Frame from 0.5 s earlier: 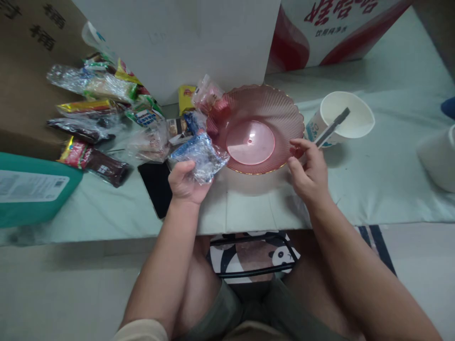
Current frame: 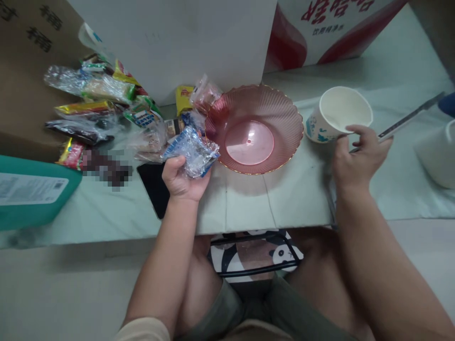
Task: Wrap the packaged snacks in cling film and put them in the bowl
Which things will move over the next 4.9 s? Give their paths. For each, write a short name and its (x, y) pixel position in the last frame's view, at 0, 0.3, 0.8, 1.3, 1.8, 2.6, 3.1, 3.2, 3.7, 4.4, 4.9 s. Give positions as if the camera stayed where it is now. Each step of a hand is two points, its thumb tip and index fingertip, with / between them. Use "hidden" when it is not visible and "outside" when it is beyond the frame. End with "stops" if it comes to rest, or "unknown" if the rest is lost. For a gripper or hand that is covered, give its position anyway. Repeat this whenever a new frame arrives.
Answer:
white paper cup: (341, 116) (326, 118) stops
white utility knife: (391, 131) (387, 134) (272, 206) (239, 199) (250, 197) (262, 197) (272, 197) stops
pair of blue snack packets: (191, 152) (185, 152) (209, 179) (216, 174) (197, 166) (266, 202) (266, 197) (265, 193) (253, 197) (247, 205) (243, 202)
clear cling film sheet: (196, 154) (188, 156) (211, 189) (219, 180) (191, 174) (254, 206) (256, 198) (252, 195) (216, 189) (222, 191) (220, 190)
left hand: (186, 151)/(189, 135) (178, 150)/(184, 137) (211, 200)/(177, 166) (226, 206)/(211, 181) (202, 186)/(172, 166) (260, 240)/(240, 195) (241, 205)/(241, 200) (228, 193)/(231, 196) (169, 182)/(196, 182) (242, 199)/(247, 200) (236, 191)/(237, 203)
right hand: (341, 140)/(344, 134) (334, 147)/(336, 136) (268, 221)/(260, 217) (241, 212)/(235, 211) (253, 206)/(249, 203) (263, 223)/(253, 186) unknown

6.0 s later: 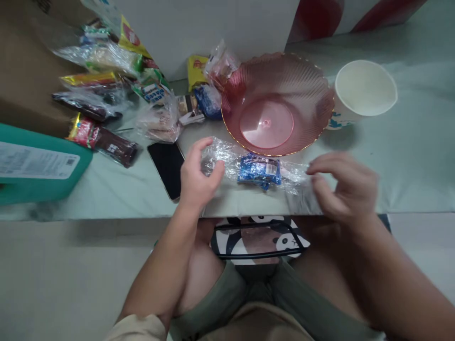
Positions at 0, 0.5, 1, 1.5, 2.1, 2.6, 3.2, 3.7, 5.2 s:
pair of blue snack packets: (259, 170) (258, 171) (258, 173) (262, 175) (258, 179) (269, 189) (371, 176) (265, 112) (265, 112)
clear cling film sheet: (256, 170) (256, 172) (248, 175) (256, 190) (256, 195) (241, 199) (253, 201) (251, 204) (262, 184)
left hand: (219, 161)/(211, 142) (221, 159)/(224, 162) (210, 178)/(206, 186) (202, 192)/(198, 202) (231, 173)/(227, 185) (217, 160)/(211, 170) (209, 159)/(203, 172) (215, 165)/(206, 175) (199, 146)/(207, 156)
right hand: (314, 172)/(303, 171) (289, 171)/(286, 174) (291, 197)/(292, 203) (291, 213)/(290, 216) (265, 193)/(261, 168) (263, 198)/(251, 177) (374, 182)/(329, 147) unknown

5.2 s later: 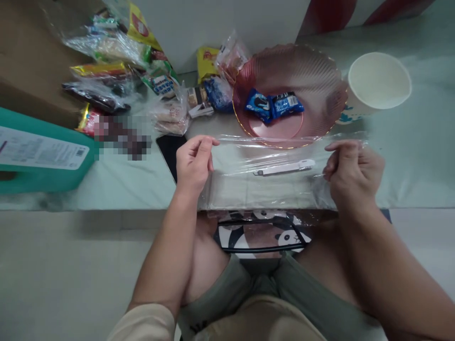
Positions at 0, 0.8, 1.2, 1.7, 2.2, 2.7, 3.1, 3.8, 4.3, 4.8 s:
clear cling film sheet: (274, 175) (272, 169) (313, 179) (290, 164) (282, 159) (287, 165) (283, 175) (280, 168) (277, 163) (277, 174)
left hand: (213, 135)/(218, 147) (196, 132)/(207, 137) (228, 178)/(238, 140) (233, 134)/(221, 133) (226, 138)/(221, 137) (224, 143)/(215, 146) (228, 144)/(223, 143) (208, 137)/(208, 140) (223, 147)/(219, 135) (225, 160)/(236, 152)
right hand: (341, 139)/(324, 152) (324, 161)/(325, 153) (382, 153)/(387, 158) (321, 162)/(328, 153) (348, 137)/(347, 131) (344, 155)/(354, 147) (340, 157)/(343, 162) (348, 155)/(356, 153) (330, 155)/(343, 137) (314, 188)/(326, 177)

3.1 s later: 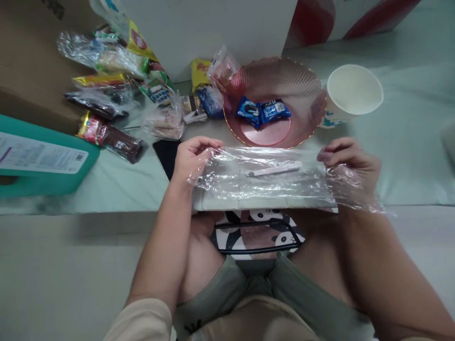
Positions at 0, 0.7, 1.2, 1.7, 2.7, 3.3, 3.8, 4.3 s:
clear cling film sheet: (270, 176) (267, 170) (265, 165) (262, 175) (295, 127) (279, 144) (282, 168) (284, 171)
left hand: (219, 149)/(214, 147) (200, 142)/(200, 144) (215, 151)/(211, 140) (216, 163)/(224, 156) (288, 164)/(278, 142) (254, 151)/(254, 149) (257, 158)/(254, 164) (257, 157)/(249, 155)
right hand: (320, 159)/(323, 164) (329, 157)/(335, 155) (313, 157)/(325, 141) (297, 187)/(303, 177) (305, 140)/(314, 144) (300, 148)/(299, 135) (305, 156)/(306, 163) (339, 150)/(314, 134)

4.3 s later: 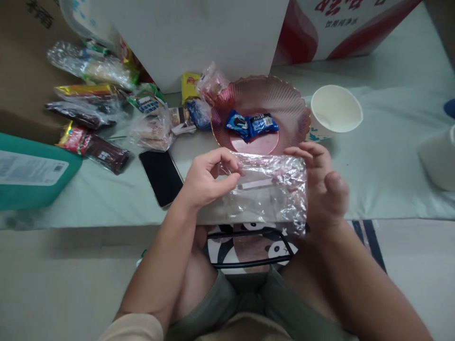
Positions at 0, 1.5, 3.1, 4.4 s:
clear cling film sheet: (269, 191) (257, 187) (336, 152) hidden
left hand: (243, 176)/(235, 173) (237, 179)/(238, 172) (239, 160)/(244, 153) (204, 150)/(210, 163)
right hand: (320, 175)/(298, 154) (296, 191)/(285, 199) (325, 156)/(338, 162) (324, 50)/(342, 98)

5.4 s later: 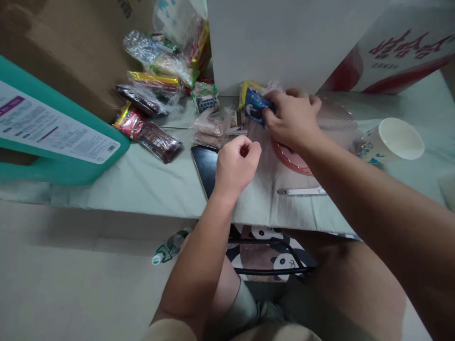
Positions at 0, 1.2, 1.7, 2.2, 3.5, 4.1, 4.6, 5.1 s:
white utility knife: (304, 191) (306, 188) (356, 195) (390, 175) (305, 178) (289, 185) hidden hidden
film-wrapped blue snack packets: (259, 107) (268, 149) (300, 202) (334, 163) (310, 143) (262, 136) (330, 181) (345, 184)
left hand: (256, 143)/(249, 158) (255, 122)/(266, 137) (310, 178)/(301, 181) (334, 182)/(309, 146) (307, 167)/(298, 138) (263, 141)/(254, 132) (332, 187)/(321, 166) (323, 168)/(318, 173)
right hand: (264, 106)/(262, 102) (313, 194)/(311, 192) (330, 214)/(329, 205) (337, 179)/(339, 188) (312, 185)/(295, 194) (297, 190)/(296, 188) (333, 201)/(322, 175) (360, 188)/(328, 171)

